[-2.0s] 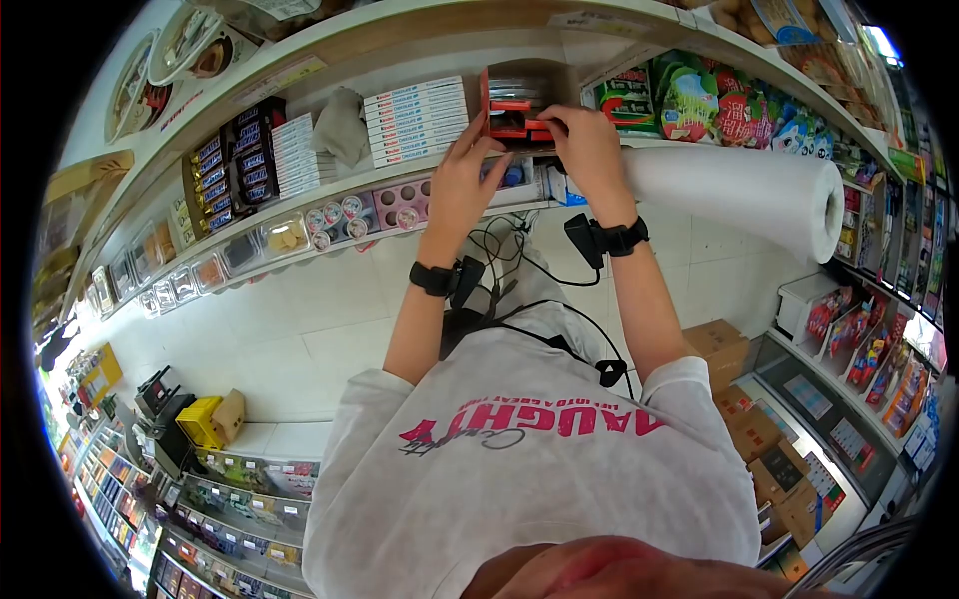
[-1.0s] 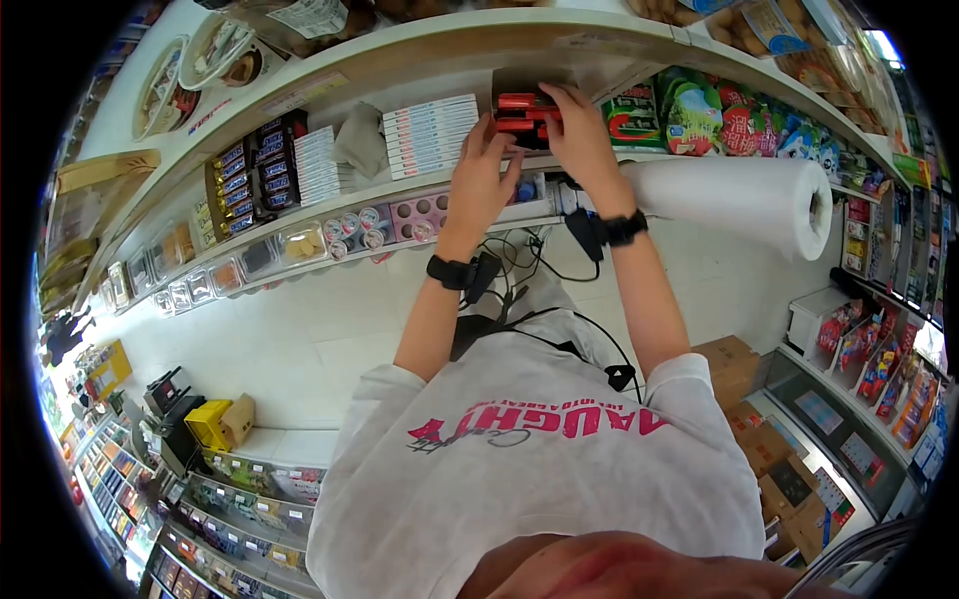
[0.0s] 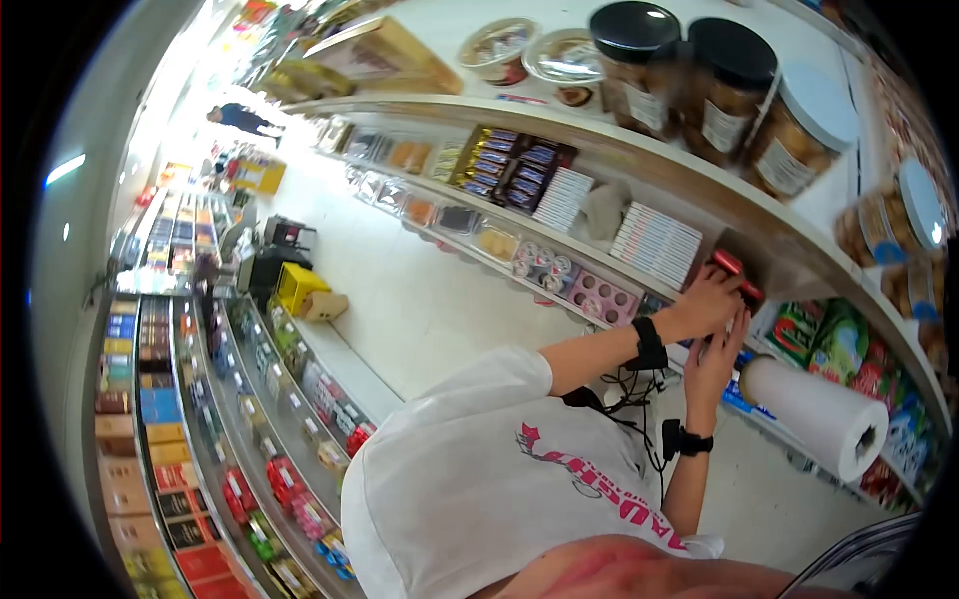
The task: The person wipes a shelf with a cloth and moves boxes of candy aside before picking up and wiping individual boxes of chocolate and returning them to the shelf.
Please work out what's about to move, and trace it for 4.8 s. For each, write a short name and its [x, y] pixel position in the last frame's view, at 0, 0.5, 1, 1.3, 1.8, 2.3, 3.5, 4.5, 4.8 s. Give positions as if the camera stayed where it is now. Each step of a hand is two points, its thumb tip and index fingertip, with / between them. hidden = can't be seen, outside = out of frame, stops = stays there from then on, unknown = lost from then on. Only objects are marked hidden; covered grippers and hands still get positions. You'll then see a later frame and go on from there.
small red and black candy pack: [727, 262] [718, 264] [730, 273] [736, 279] [747, 289] [738, 275] hidden [728, 260] [728, 260]
left hand: [725, 311]/[737, 292] [742, 303]/[744, 296] [756, 288]/[755, 285] [751, 304]/[752, 302] [741, 287]/[741, 274] [726, 306]/[734, 291] [749, 293]/[750, 293] [727, 275]/[732, 265] [653, 268]/[654, 253]

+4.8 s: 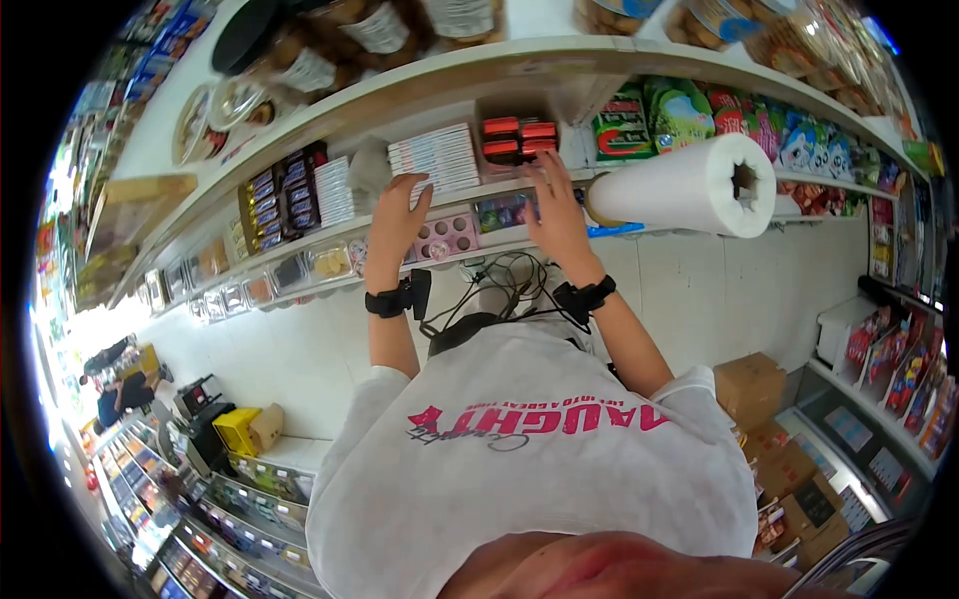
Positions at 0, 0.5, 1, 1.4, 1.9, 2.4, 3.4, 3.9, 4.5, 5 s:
gray cleaning cloth: [369, 168] [369, 168] [387, 177] [404, 233] [477, 207] [474, 208] [471, 203] [397, 210] [410, 226] [430, 231]
white and orange Kinder chocolate box: [442, 187] [442, 187] [442, 187] [442, 187] [442, 187] [436, 192] [409, 212] [376, 242] [372, 234] [387, 217]
left hand: [429, 188]/[423, 175] [340, 188]/[337, 181] [385, 183]/[375, 174] [405, 236]/[399, 221] [417, 219]/[392, 198] [413, 212]/[396, 193] [375, 223]/[375, 215] [311, 235]/[326, 233] [298, 240]/[318, 233] [306, 270]/[329, 205]
right hand: [535, 205]/[529, 168] [461, 217]/[457, 197] [434, 252]/[432, 237] [395, 272]/[391, 200] [461, 208]/[486, 184] [461, 206]/[476, 182] [464, 185]/[491, 168] [379, 210]/[395, 188] [379, 229]/[386, 206] [411, 281]/[421, 230]

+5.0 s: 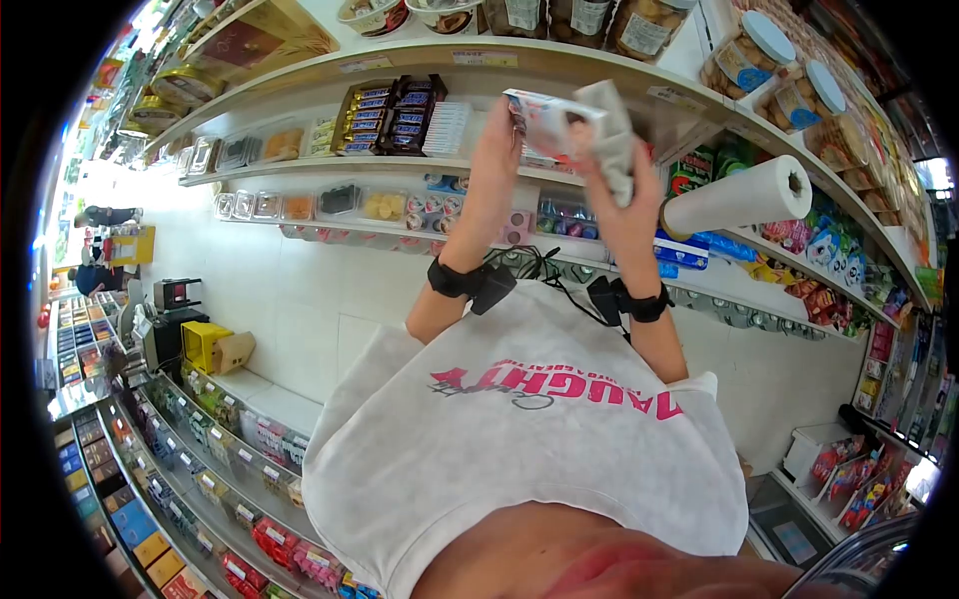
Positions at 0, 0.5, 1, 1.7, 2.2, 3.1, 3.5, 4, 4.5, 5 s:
gray cleaning cloth: [610, 135] [583, 126] [606, 126] [666, 116] [640, 128] [589, 168] [646, 130] [620, 133] [616, 161] [621, 160]
white and orange Kinder chocolate box: [554, 127] [548, 185] [561, 189] [593, 143] [578, 130] [556, 106] [583, 146] [548, 133] [536, 143] [541, 141]
left hand: [491, 117]/[511, 98] [505, 123]/[570, 127] [528, 126]/[585, 138] [566, 150]/[578, 117] [557, 142]/[559, 97] [545, 135]/[528, 87] [558, 165]/[563, 117] [523, 143]/[517, 101] [500, 138]/[510, 104] [498, 136]/[514, 99]
right hand: [578, 162]/[598, 135] [564, 144]/[576, 109] [589, 140]/[606, 122] [659, 128]/[658, 120] [644, 128]/[627, 111] [578, 158]/[573, 139] [637, 126]/[631, 112] [622, 124]/[607, 103] [635, 137]/[606, 114] [642, 141]/[611, 113]

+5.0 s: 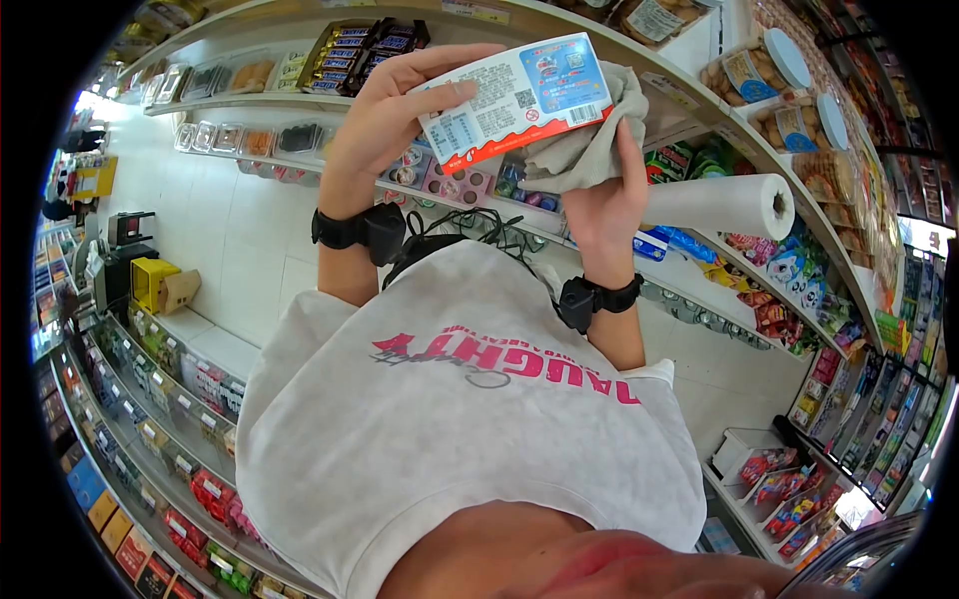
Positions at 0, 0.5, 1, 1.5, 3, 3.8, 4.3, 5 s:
gray cleaning cloth: [599, 139] [594, 136] [594, 137] [586, 123] [654, 102] [601, 132] [654, 124] [659, 152]
white and orange Kinder chocolate box: [515, 103] [511, 100] [518, 102] [519, 87] [557, 103] [537, 85] [555, 101] [557, 111]
left hand: [469, 91]/[496, 54] [465, 86]/[492, 53] [477, 93]/[500, 57] [476, 85]/[494, 42] [519, 174]/[510, 50] [499, 159]/[490, 43] [499, 178]/[508, 49] [480, 175]/[513, 38]
right hand: [629, 124]/[600, 88] [623, 121]/[597, 86] [615, 125]/[597, 97] [610, 112]/[591, 88] [669, 129]/[629, 86] [630, 115]/[590, 78] [678, 132]/[627, 74] [685, 159]/[638, 94]

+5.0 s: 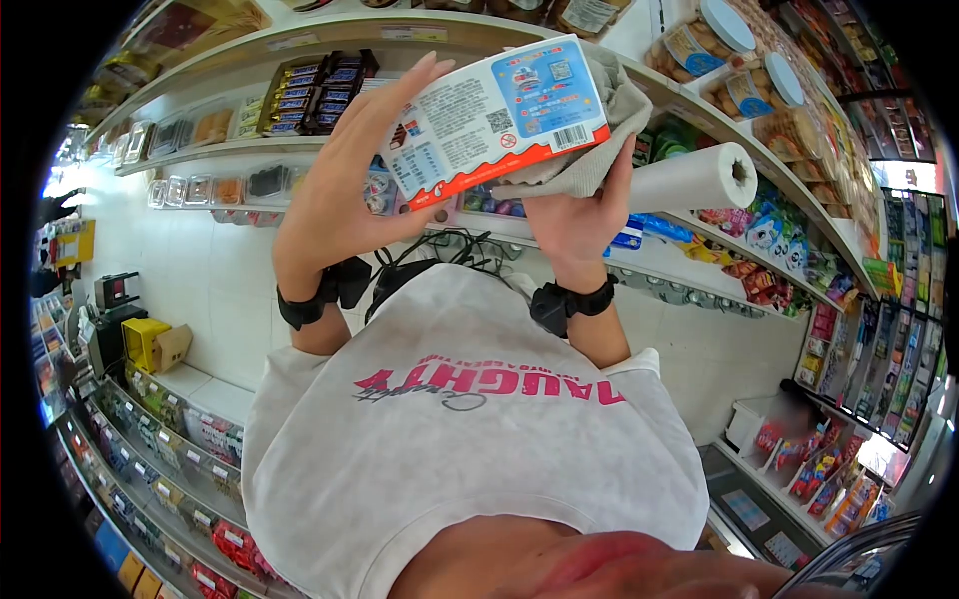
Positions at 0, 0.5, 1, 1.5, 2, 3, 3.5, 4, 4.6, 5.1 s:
gray cleaning cloth: [604, 142] [596, 136] [594, 137] [593, 136] [591, 136] [593, 138] [587, 142] [587, 146] [587, 151] [588, 159]
white and orange Kinder chocolate box: [494, 121] [487, 115] [486, 107] [485, 104] [485, 104] [483, 108] [483, 109] [473, 112] [477, 117] [478, 121]
left hand: [431, 196]/[436, 61] [425, 196]/[433, 60] [420, 187]/[433, 44] [418, 185]/[432, 41] [418, 182]/[432, 39] [417, 181]/[427, 38] [416, 185]/[430, 43] [410, 190]/[424, 46] [410, 195]/[420, 52] [406, 197]/[419, 54]

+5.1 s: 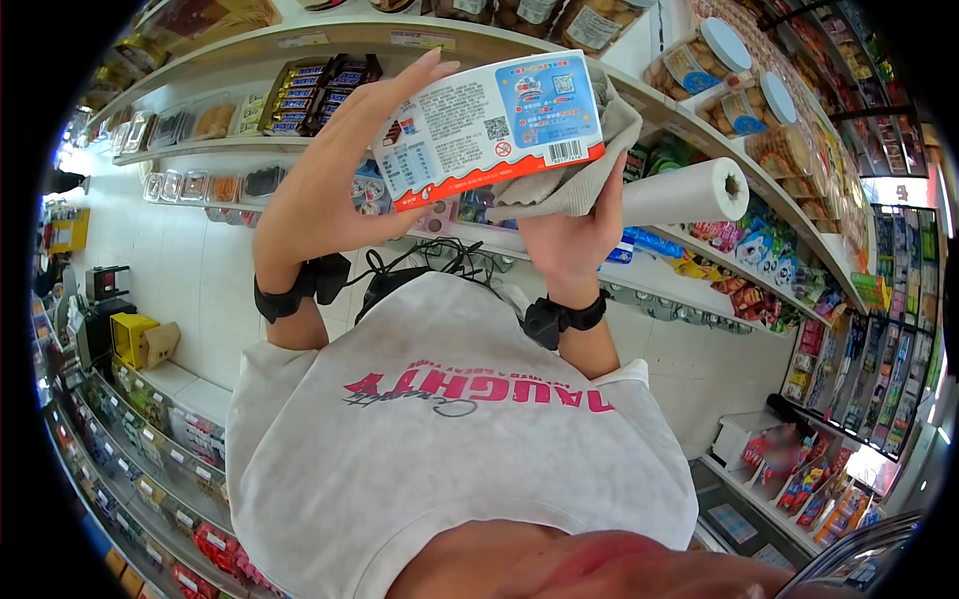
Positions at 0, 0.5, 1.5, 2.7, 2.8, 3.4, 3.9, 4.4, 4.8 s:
gray cleaning cloth: [590, 169] [591, 170] [580, 165] [578, 163] [578, 163] [581, 166] [585, 171] [591, 179] [603, 92]
white and orange Kinder chocolate box: [489, 127] [493, 127] [480, 126] [479, 125] [479, 124] [484, 126] [490, 130] [497, 133] [535, 174]
left hand: [414, 197]/[442, 57] [420, 196]/[454, 55] [411, 200]/[432, 50] [413, 199]/[428, 47] [412, 199]/[428, 46] [417, 201]/[435, 50] [420, 203]/[445, 50] [429, 208]/[454, 65] [471, 262]/[511, 141]
right hand: [622, 159]/[574, 102] [624, 157]/[576, 101] [617, 154]/[566, 101] [617, 155]/[573, 101] [617, 154]/[573, 102] [621, 160]/[572, 104] [623, 163]/[576, 111] [626, 177]/[578, 121] [642, 166]/[602, 118]

